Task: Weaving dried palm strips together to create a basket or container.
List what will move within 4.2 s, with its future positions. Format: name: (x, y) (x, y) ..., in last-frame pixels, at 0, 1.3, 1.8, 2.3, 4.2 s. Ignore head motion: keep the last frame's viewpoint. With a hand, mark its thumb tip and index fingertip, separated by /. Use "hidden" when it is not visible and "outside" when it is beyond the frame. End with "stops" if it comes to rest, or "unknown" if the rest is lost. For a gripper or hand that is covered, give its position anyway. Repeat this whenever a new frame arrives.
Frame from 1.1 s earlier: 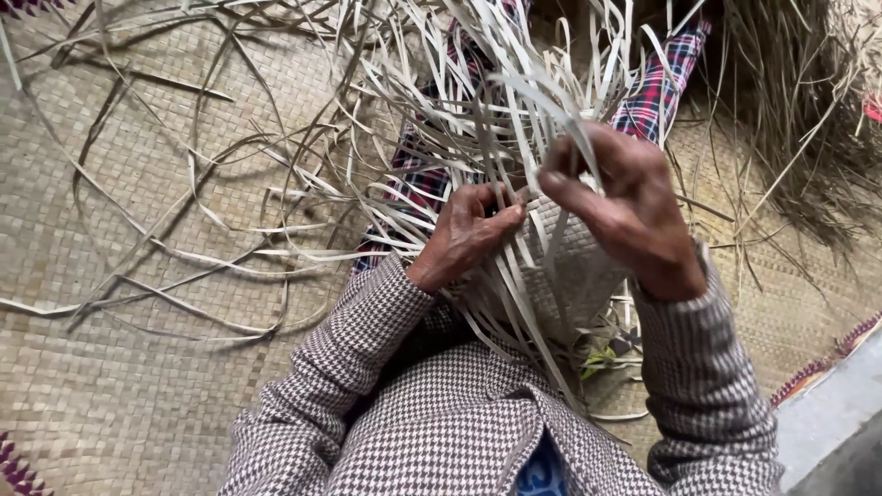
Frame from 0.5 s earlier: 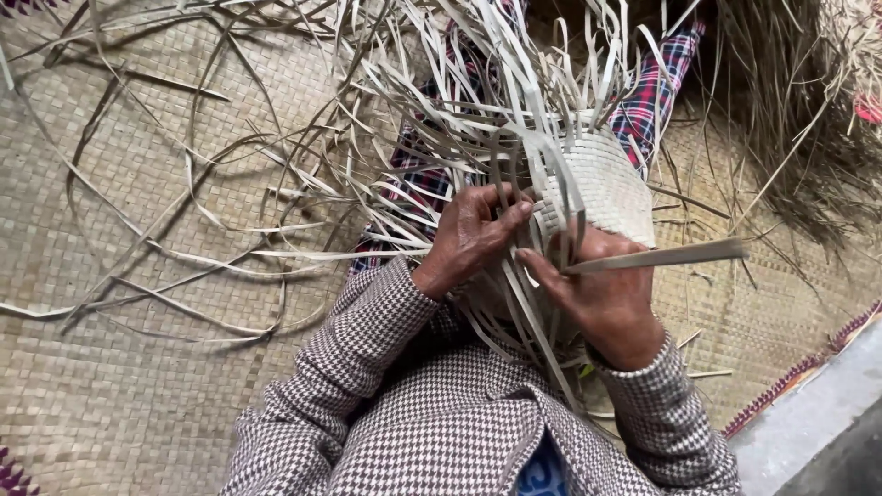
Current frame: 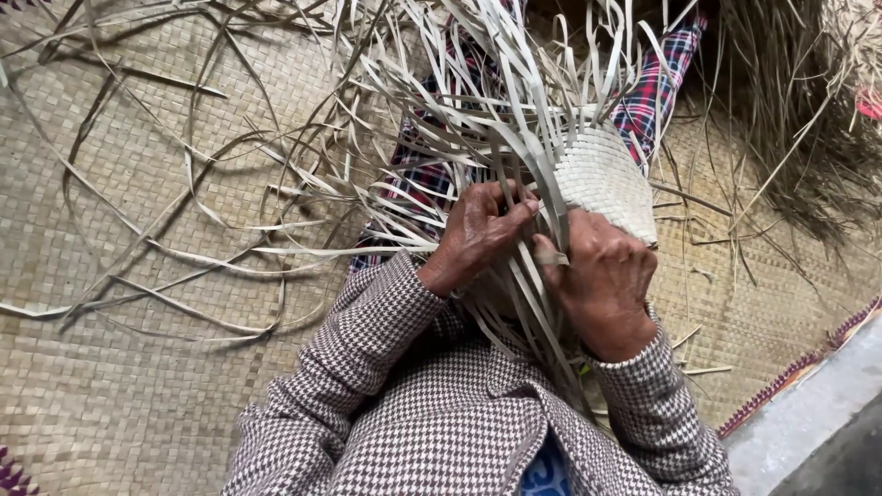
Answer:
partly woven palm basket: (568, 214) (559, 247) (570, 238) (584, 240) (579, 242)
left hand: (537, 205)/(538, 213) (547, 201)/(537, 204) (541, 208)/(536, 199) (547, 209)/(547, 196) (563, 221)/(512, 217)
right hand: (542, 231)/(574, 244) (544, 202)/(546, 199) (858, 289)/(846, 285) (828, 482)/(821, 439) (851, 101)/(833, 101)

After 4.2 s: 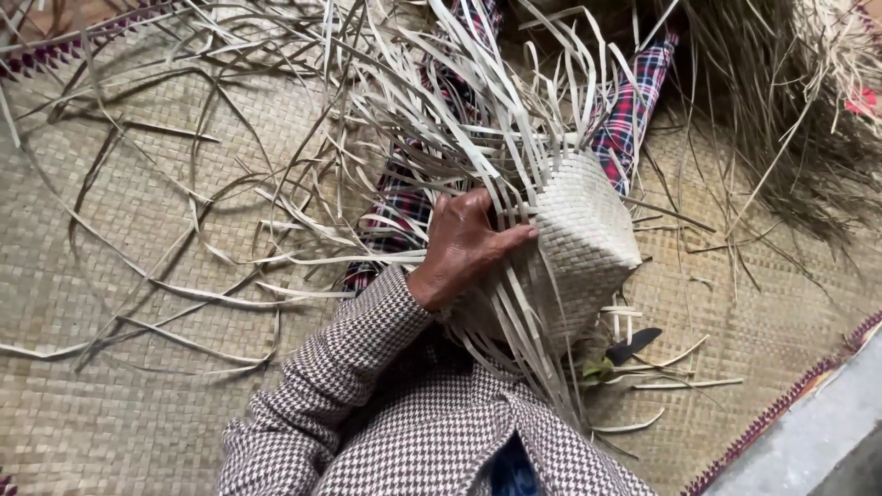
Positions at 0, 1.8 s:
left hand: (540, 231)/(492, 231) (582, 227)/(587, 207)
right hand: (784, 102)/(770, 103) (756, 236)/(760, 245)

